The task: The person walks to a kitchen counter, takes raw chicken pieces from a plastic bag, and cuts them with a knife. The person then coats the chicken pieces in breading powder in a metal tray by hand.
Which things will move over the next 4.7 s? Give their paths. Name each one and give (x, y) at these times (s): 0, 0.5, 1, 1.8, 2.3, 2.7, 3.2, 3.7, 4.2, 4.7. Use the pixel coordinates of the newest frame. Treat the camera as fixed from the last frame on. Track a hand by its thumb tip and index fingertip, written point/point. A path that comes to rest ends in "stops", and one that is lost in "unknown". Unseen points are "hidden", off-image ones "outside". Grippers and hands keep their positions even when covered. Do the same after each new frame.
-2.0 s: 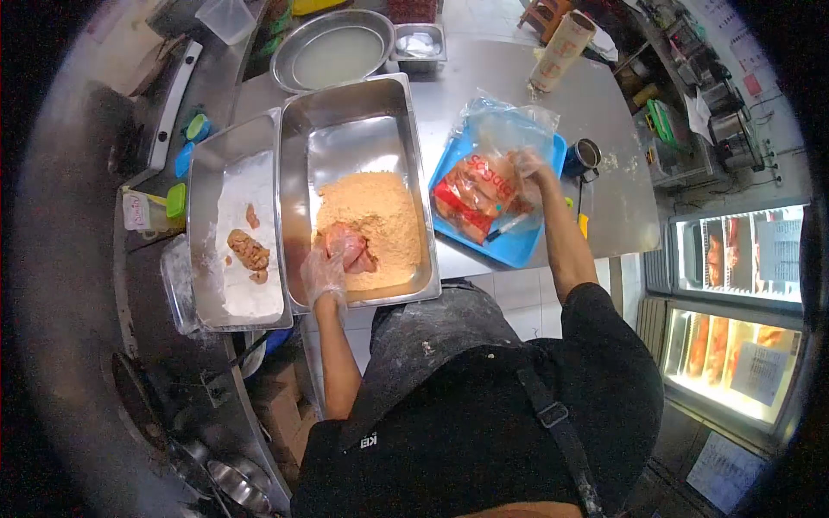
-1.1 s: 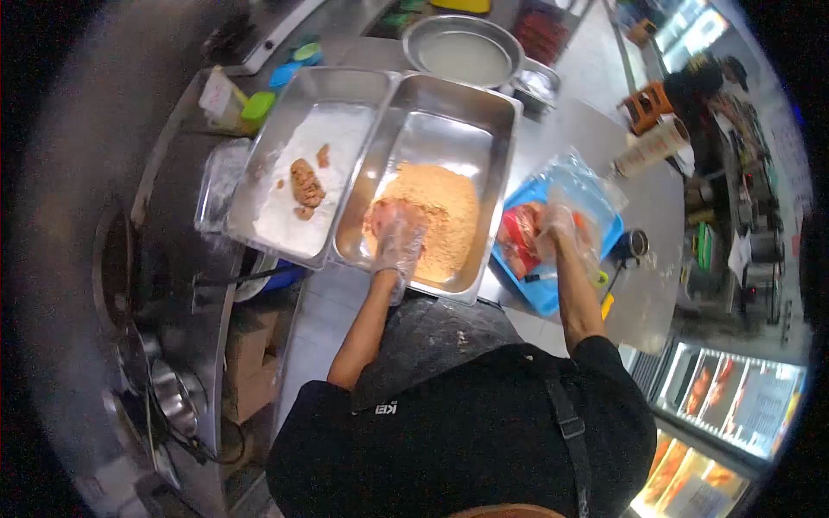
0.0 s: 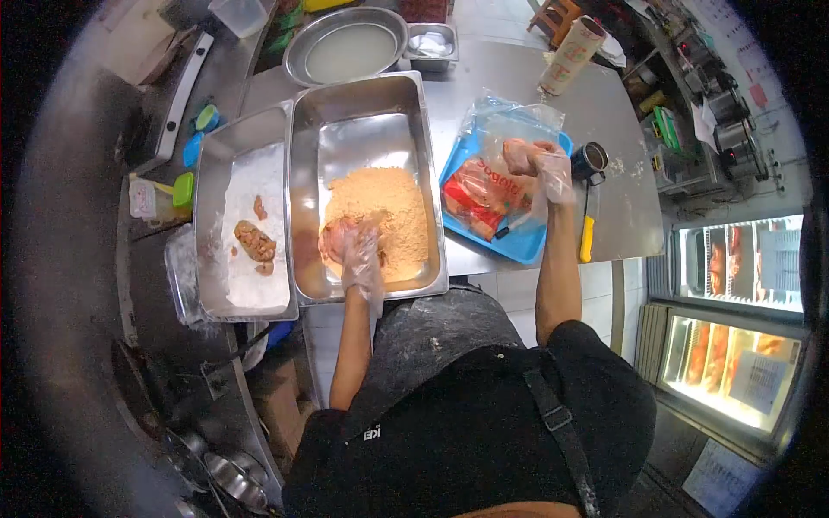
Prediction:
raw chicken piece: (522, 155) (467, 198) (483, 191) (377, 179) (406, 205) (392, 214) (381, 226) (361, 225) (356, 223) (351, 227)
left hand: (373, 234)/(371, 221) (466, 195)/(466, 189) (489, 176)/(495, 173) (387, 165)/(397, 157) (418, 217)/(414, 197) (385, 209)/(396, 201) (395, 234)/(388, 219) (374, 223)/(373, 219) (354, 222)/(332, 218) (359, 228)/(361, 224)
right hand: (532, 156)/(537, 146) (482, 209)/(486, 196) (484, 188)/(486, 176) (513, 151)/(514, 154) (423, 207)/(412, 186) (417, 217)/(416, 201) (394, 226)/(395, 218) (386, 211)/(382, 200) (514, 161)/(519, 153) (535, 153)/(530, 154)

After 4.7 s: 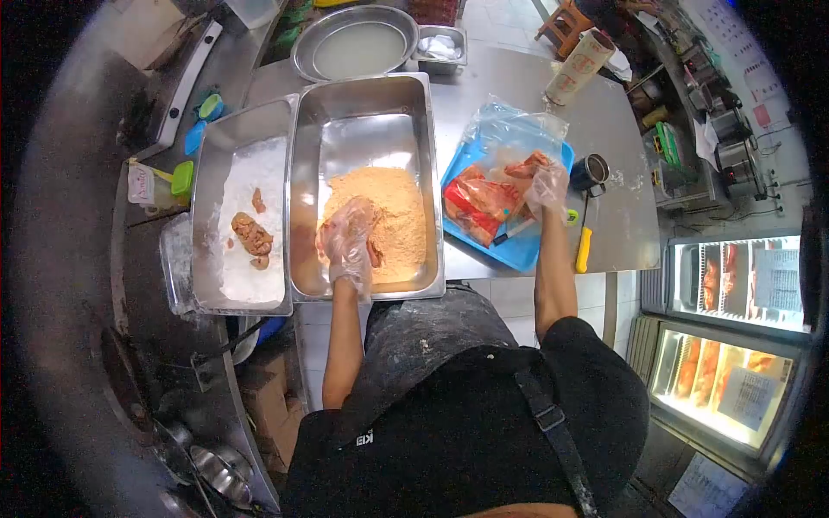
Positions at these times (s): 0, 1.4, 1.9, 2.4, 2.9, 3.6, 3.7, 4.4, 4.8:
raw chicken piece: (350, 225) (329, 243) (329, 243) (329, 243) hidden hidden hidden hidden hidden
raw chicken piece: (526, 167) (402, 236) (382, 217) (367, 201) (358, 223) (347, 230) stops
left hand: (358, 226)/(361, 223) (412, 244)/(410, 230) (383, 224)/(385, 215) (385, 213)/(372, 204) (361, 231)/(346, 224) (342, 255)/(330, 247) (345, 255)/(335, 247) (336, 253)/(327, 243) (334, 257)/(330, 253)
right hand: (538, 161)/(532, 162) (409, 245)/(402, 223) (408, 228)/(406, 211) (398, 218)/(391, 207) (534, 178)/(536, 177) (512, 161)/(512, 160) (511, 167)/(511, 165) (495, 168)/(496, 165) (509, 171)/(508, 167)

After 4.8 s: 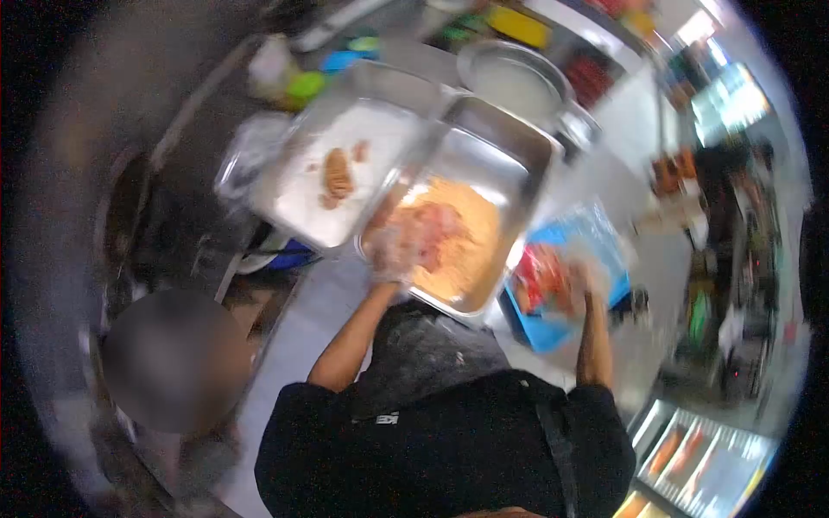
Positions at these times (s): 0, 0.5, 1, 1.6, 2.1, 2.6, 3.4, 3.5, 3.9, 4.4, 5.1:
clear plastic chicken bag with red print: (554, 278) (558, 277) (591, 278) (591, 278) (591, 278) (591, 278) (559, 276) (560, 277) (562, 277) (565, 279) (579, 276)
dark red raw chicken piece: (435, 254) (435, 254) (435, 254) (435, 254) (435, 254) (435, 254) (435, 254) (435, 254) (481, 249) stops
raw chicken piece: hidden hidden (530, 258) (487, 244) (476, 241) (457, 234) (448, 226) (445, 222) (428, 221) stops
left hand: (420, 236)/(415, 231) (422, 232)/(421, 220) (517, 255)/(524, 252) (484, 236)/(489, 230) (487, 256)/(486, 236) (472, 263)/(472, 232) (450, 222)/(441, 209) (450, 231)/(441, 216) (484, 248)/(482, 234) (493, 244)/(487, 239) (471, 245)/(471, 241)
right hand: (575, 260)/(575, 257) (572, 270)/(575, 270) (549, 257)/(547, 253) (497, 263)/(501, 258) (493, 259)/(496, 246) (477, 265)/(480, 255) (571, 268)/(572, 264) (564, 263)/(565, 259) (558, 262)/(557, 259) (562, 271)/(560, 269) (600, 276)/(599, 274)

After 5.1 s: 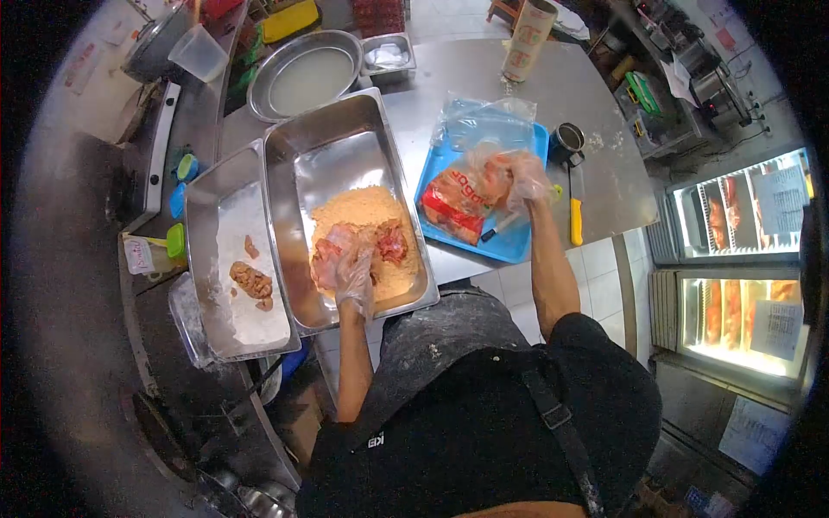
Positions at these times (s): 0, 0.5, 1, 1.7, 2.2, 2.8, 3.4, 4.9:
clear plastic chicken bag with red print: (474, 192) (477, 194) (451, 207) (451, 207) (451, 207) (451, 207) (451, 207) (482, 191)
raw chicken piece: hidden hidden (437, 202) (381, 264) (388, 265) (376, 244) (352, 239) (327, 228)
left hand: (372, 251)/(372, 246) (387, 252)/(387, 244) (415, 242)/(410, 226) (375, 255)/(362, 242) (394, 266)/(386, 249) (389, 255)/(369, 240) (368, 248)/(347, 240) (338, 267)/(327, 262)
right hand: (508, 159)/(508, 158) (474, 176)/(477, 174) (444, 185)/(447, 194) (389, 264)/(381, 249) (391, 256)/(381, 243) (388, 246)/(384, 229) (368, 230)/(367, 220) (454, 179)/(454, 176)

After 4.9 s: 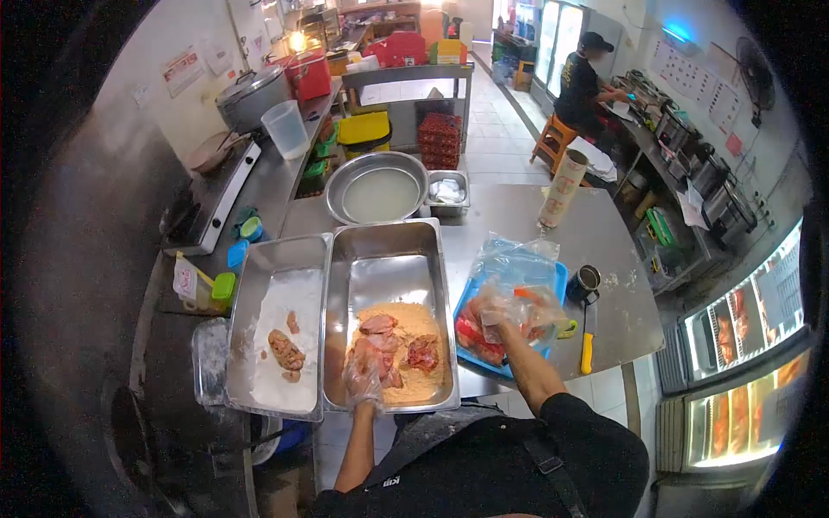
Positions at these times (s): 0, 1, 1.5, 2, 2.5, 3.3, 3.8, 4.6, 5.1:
raw chicken piece with pale skin: hidden (441, 331) (410, 344) (414, 349) (415, 352) (414, 354) (416, 357) (421, 358) (427, 354)
left hand: (377, 360)/(368, 354) (438, 345)/(436, 335) (406, 349)/(398, 336) (410, 352)/(405, 342) (408, 357)/(410, 349) (401, 357)/(400, 351) (406, 354)/(404, 346) (406, 357)/(401, 339) (435, 354)/(436, 350)
right hand: (486, 309)/(487, 307) (447, 323)/(444, 313) (413, 357)/(423, 349) (428, 347)/(430, 343) (431, 355)/(429, 348) (432, 354)/(428, 348) (435, 353)/(430, 350) (428, 351)/(427, 345) (429, 345)/(427, 339)

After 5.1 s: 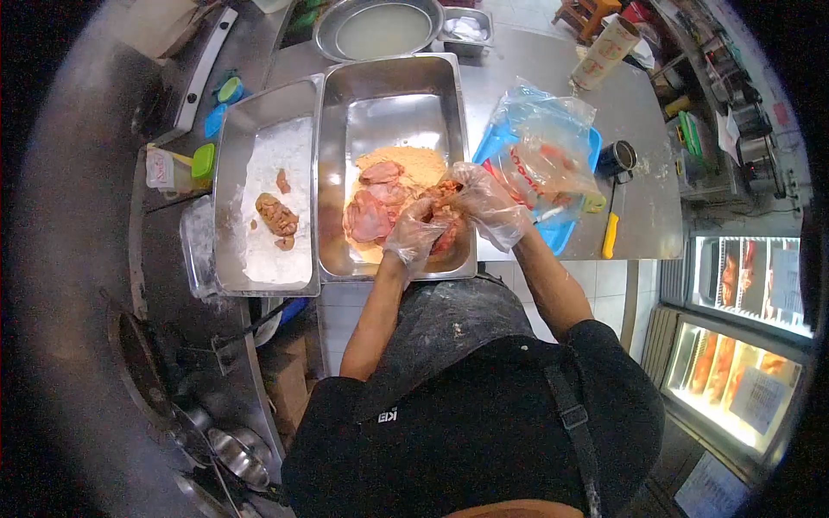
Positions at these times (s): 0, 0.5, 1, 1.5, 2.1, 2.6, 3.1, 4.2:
yellow-handled knife: (613, 218) (613, 218) (618, 214) (644, 191) (541, 188) (544, 178) (532, 171) (529, 148)
raw chicken piece with pale skin: (443, 214) (468, 206) (523, 210) (527, 213) (522, 213) (530, 206) (519, 199) (538, 204)
left hand: (453, 213)/(454, 208) (471, 190)/(474, 194) (514, 188)/(522, 190) (532, 192)/(535, 199) (515, 184)/(519, 187) (524, 181)/(528, 183) (514, 180)/(516, 182) (538, 184)/(536, 182)
right hand: (447, 202)/(443, 195) (567, 177)/(564, 178) (621, 224)/(622, 224) (633, 236)/(635, 232) (572, 221)/(572, 225) (568, 217)/(569, 220) (553, 210)/(547, 205) (547, 206)/(544, 196)

